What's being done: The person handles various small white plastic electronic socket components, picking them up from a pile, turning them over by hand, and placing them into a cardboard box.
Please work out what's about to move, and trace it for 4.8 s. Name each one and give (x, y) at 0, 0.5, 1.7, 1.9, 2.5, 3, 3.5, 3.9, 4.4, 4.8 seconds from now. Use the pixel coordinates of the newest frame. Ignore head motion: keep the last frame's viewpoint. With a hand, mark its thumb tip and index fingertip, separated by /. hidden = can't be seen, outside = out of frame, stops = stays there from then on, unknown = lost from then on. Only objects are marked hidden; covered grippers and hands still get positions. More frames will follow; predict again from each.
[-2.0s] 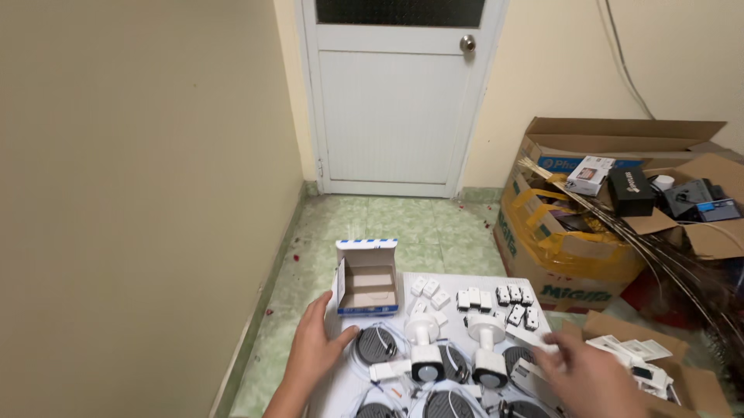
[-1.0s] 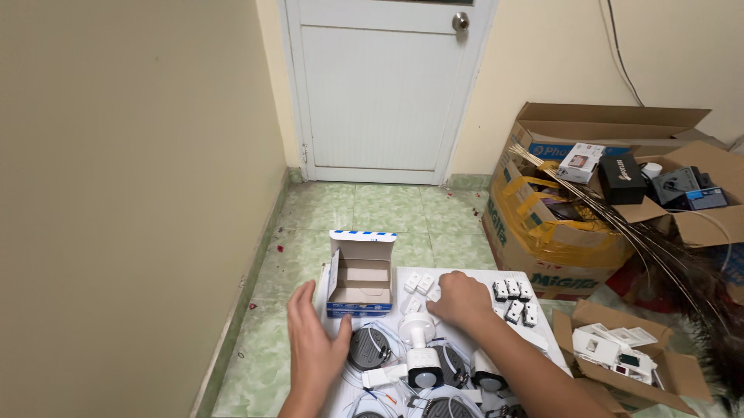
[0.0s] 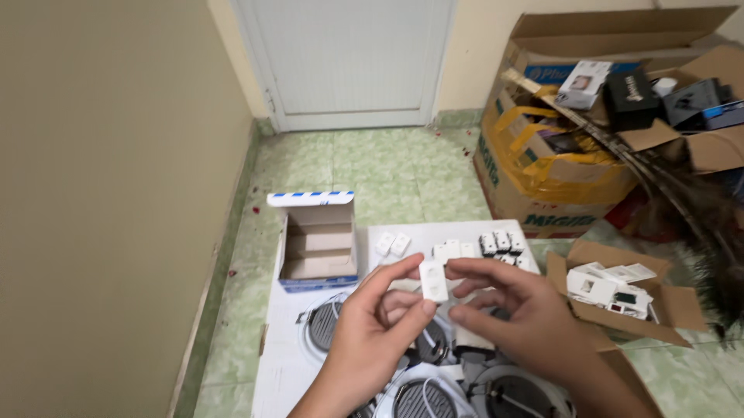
white plastic socket module: (434, 281) (440, 291) (439, 298) (442, 302) (449, 301) (445, 306) (448, 305) (449, 296) (447, 304) (453, 312)
left hand: (430, 306)/(423, 259) (437, 318)/(431, 267) (442, 322)/(438, 283) (441, 325)/(441, 286) (453, 331)/(436, 277) (450, 334)/(438, 278) (451, 334)/(440, 283) (444, 326)/(433, 271) (451, 331)/(442, 280) (456, 337)/(449, 287)
right hand: (452, 314)/(449, 267) (449, 317)/(443, 273) (461, 321)/(445, 280) (463, 320)/(448, 291) (456, 322)/(448, 276) (449, 337)/(446, 277) (457, 326)/(452, 298) (461, 327)/(457, 285) (448, 335)/(444, 276) (466, 314)/(451, 301)

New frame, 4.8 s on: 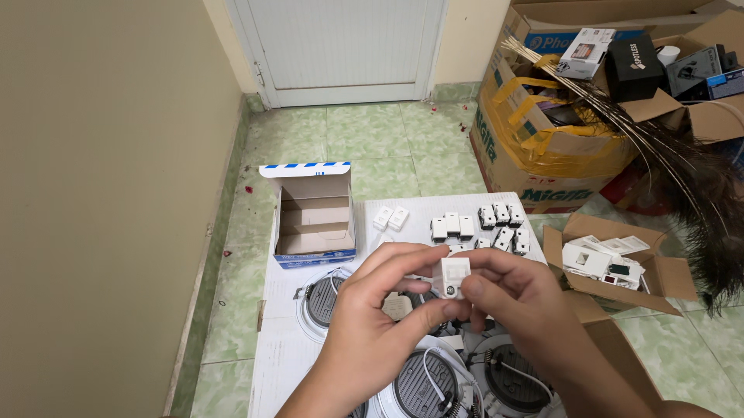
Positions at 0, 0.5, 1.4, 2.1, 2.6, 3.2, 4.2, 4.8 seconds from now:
white plastic socket module: (453, 278) (448, 268) (451, 271) (447, 271) (453, 274) (450, 273) (438, 274) (444, 275)
left hand: (457, 303)/(450, 253) (448, 291)/(437, 243) (452, 300)/(444, 245) (445, 291)/(430, 250) (442, 290)/(437, 247) (448, 295)/(434, 247) (451, 297)/(425, 257) (441, 292)/(433, 252)
right hand: (465, 282)/(450, 271) (450, 300)/(448, 252) (449, 305)/(453, 242) (443, 301)/(453, 245) (442, 304)/(455, 250) (446, 298)/(455, 246) (444, 298)/(446, 253) (440, 300)/(447, 248)

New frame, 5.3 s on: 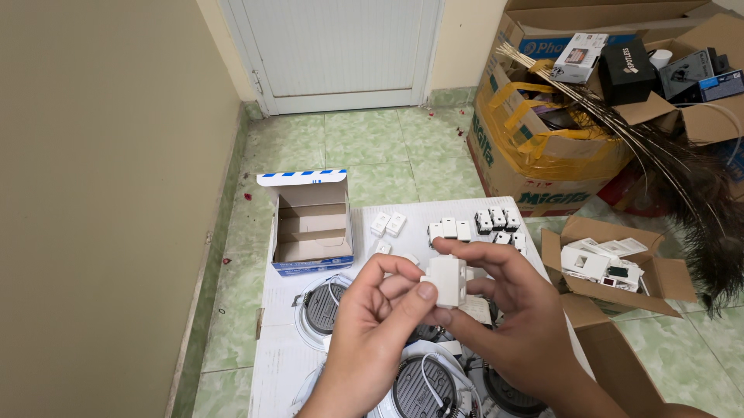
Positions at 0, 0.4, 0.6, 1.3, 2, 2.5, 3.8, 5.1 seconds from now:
white plastic socket module: (446, 281) (445, 281) (444, 284) (302, 222) (284, 227) stops
white plastic socket module: (395, 224) (395, 224) (395, 224) (395, 224) (395, 224) hidden (443, 254) (444, 277)
left hand: (429, 289)/(421, 283) (429, 294)/(429, 278) (429, 296)/(428, 279) (281, 256)/(253, 228) (285, 261)/(284, 257) (288, 271)/(270, 238) (451, 281)/(445, 230) (438, 301)/(437, 262)
right hand: (432, 315)/(451, 257) (438, 309)/(451, 256) (438, 310)/(450, 258) (304, 241)/(303, 209) (292, 238)/(284, 222) (331, 196)/(319, 193) (458, 285)/(454, 237) (461, 299)/(449, 254)

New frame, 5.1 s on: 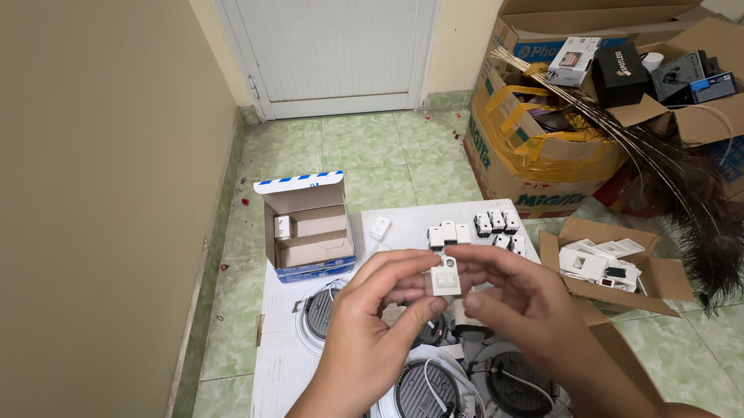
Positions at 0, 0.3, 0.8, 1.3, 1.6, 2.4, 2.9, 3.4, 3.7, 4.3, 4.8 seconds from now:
left hand: (442, 301)/(440, 262) (441, 302)/(446, 267) (455, 309)/(437, 253) (450, 314)/(437, 258) (450, 315)/(438, 260) (456, 314)/(441, 258) (456, 316)/(450, 266) (459, 314)/(440, 252) (454, 311)/(437, 253) (455, 317)/(446, 256) (444, 307)/(434, 260)
right hand: (464, 299)/(451, 254) (462, 297)/(446, 275) (458, 304)/(451, 258) (454, 320)/(451, 256) (463, 308)/(454, 273) (453, 318)/(452, 266) (467, 300)/(448, 272) (463, 307)/(453, 262) (453, 314)/(447, 258) (451, 315)/(453, 258) (440, 315)/(446, 264)

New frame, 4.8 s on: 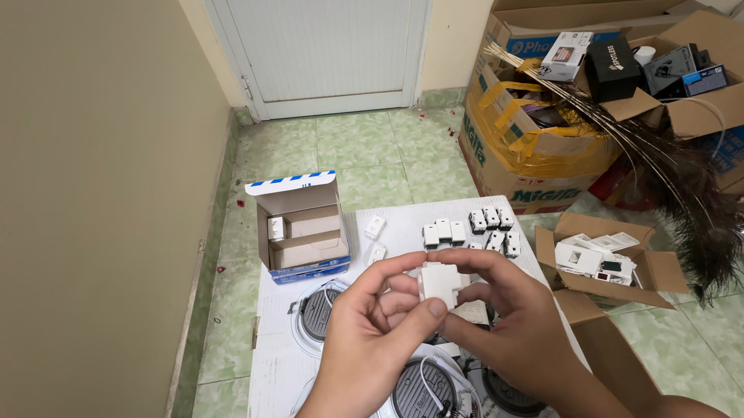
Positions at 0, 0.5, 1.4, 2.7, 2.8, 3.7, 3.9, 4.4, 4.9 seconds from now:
white plastic socket module: (441, 284) (437, 286) (434, 281) (443, 282) (442, 283) (361, 289) (312, 272) (295, 223) (286, 227)
left hand: (438, 306)/(428, 259) (436, 302)/(423, 261) (446, 309)/(425, 264) (424, 295)/(435, 271) (425, 295)/(434, 272) (360, 307)/(355, 286) (309, 286)/(310, 267) (282, 264)/(264, 241) (281, 264)/(273, 240)
right hand: (434, 314)/(440, 263) (437, 309)/(439, 265) (440, 306)/(441, 259) (432, 313)/(446, 260) (435, 314)/(446, 259) (368, 318)/(361, 273) (317, 296)/(306, 259) (300, 235)/(294, 218) (292, 228)/(285, 228)

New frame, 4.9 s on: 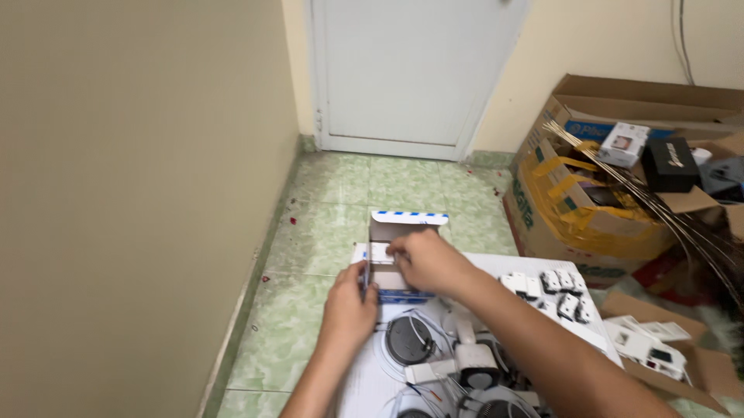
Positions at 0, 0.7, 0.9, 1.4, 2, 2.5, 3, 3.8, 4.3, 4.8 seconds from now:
white plastic socket module: hidden (454, 270) (458, 266) (528, 305) (542, 321) stops
left hand: (372, 285)/(367, 262) (398, 304)/(375, 308) (430, 324)/(410, 333) (525, 325)/(525, 291) (549, 345)/(540, 302) (547, 349)/(543, 302) (548, 340)/(542, 307) (547, 336)/(532, 299) (551, 348)/(531, 300) (553, 344)/(534, 298)
right hand: (399, 255)/(387, 254) (472, 272)/(446, 265) (467, 272)/(457, 263) (515, 319)/(523, 300) (546, 346)/(529, 308) (541, 347)/(532, 306) (541, 348)/(533, 302) (542, 348)/(533, 309) (543, 353)/(532, 301) (544, 347)/(534, 313)

